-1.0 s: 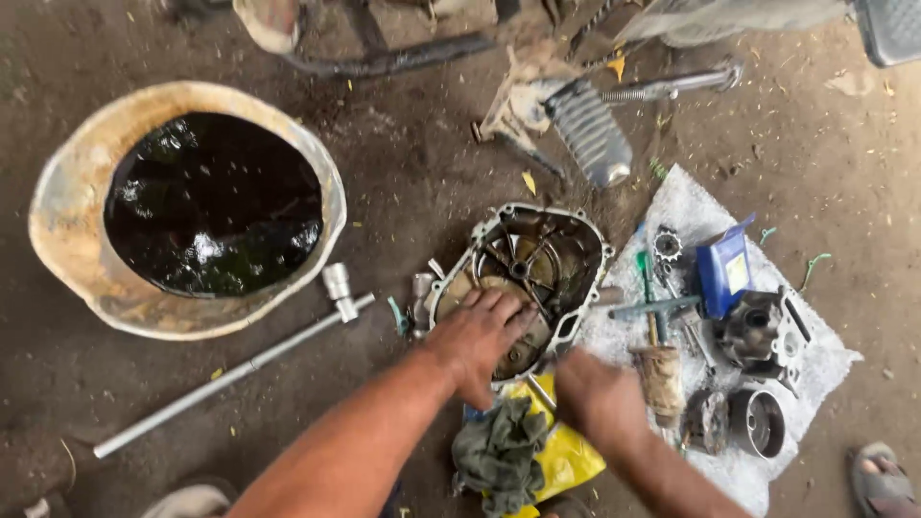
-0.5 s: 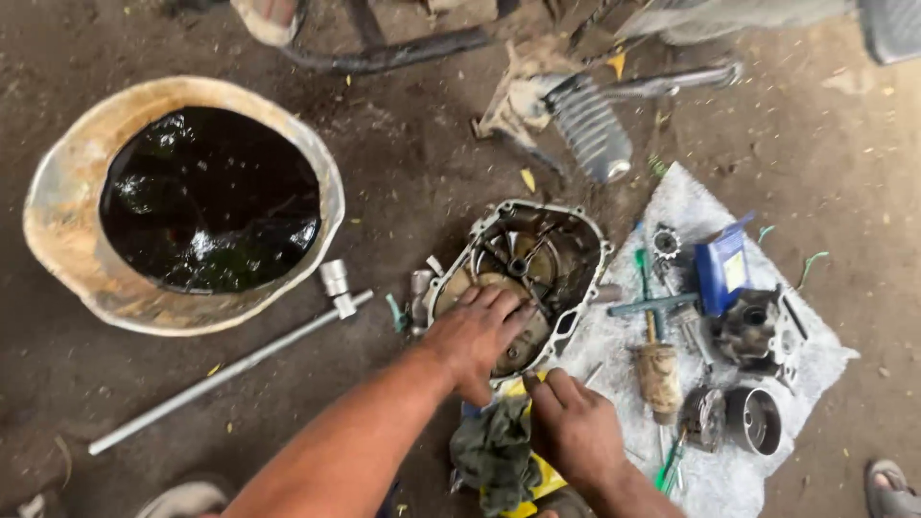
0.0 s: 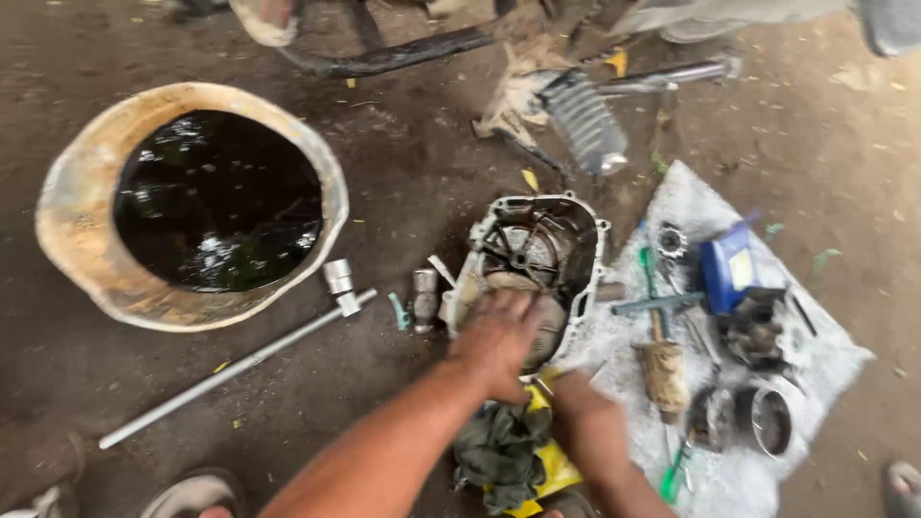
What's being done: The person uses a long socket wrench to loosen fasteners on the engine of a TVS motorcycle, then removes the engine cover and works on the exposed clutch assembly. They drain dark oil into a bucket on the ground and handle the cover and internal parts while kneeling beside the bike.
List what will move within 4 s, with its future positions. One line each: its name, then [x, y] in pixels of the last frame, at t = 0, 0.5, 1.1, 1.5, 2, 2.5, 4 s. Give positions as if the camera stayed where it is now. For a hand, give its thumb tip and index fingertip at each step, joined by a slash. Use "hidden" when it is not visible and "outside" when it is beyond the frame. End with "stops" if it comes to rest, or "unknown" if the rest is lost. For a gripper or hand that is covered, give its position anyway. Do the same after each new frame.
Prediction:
metal engine clutch cover: [527, 281] [543, 284] [552, 283] [553, 270] [544, 276] [543, 279] [557, 269]
flat metal scraper blade: hidden [554, 393] [576, 378] [556, 365] [564, 380] [562, 381] [582, 376]
left hand: [515, 397]/[547, 295] [488, 384]/[542, 297] [498, 383]/[551, 300] [500, 380]/[546, 295] [493, 383]/[542, 297] [494, 380]/[543, 300] [511, 365]/[555, 298]
right hand: [560, 409]/[558, 398] [566, 390]/[564, 385] [566, 391]/[563, 377] [563, 388]/[561, 378] [562, 391]/[564, 391] [562, 394]/[563, 389] [600, 378]/[604, 381]

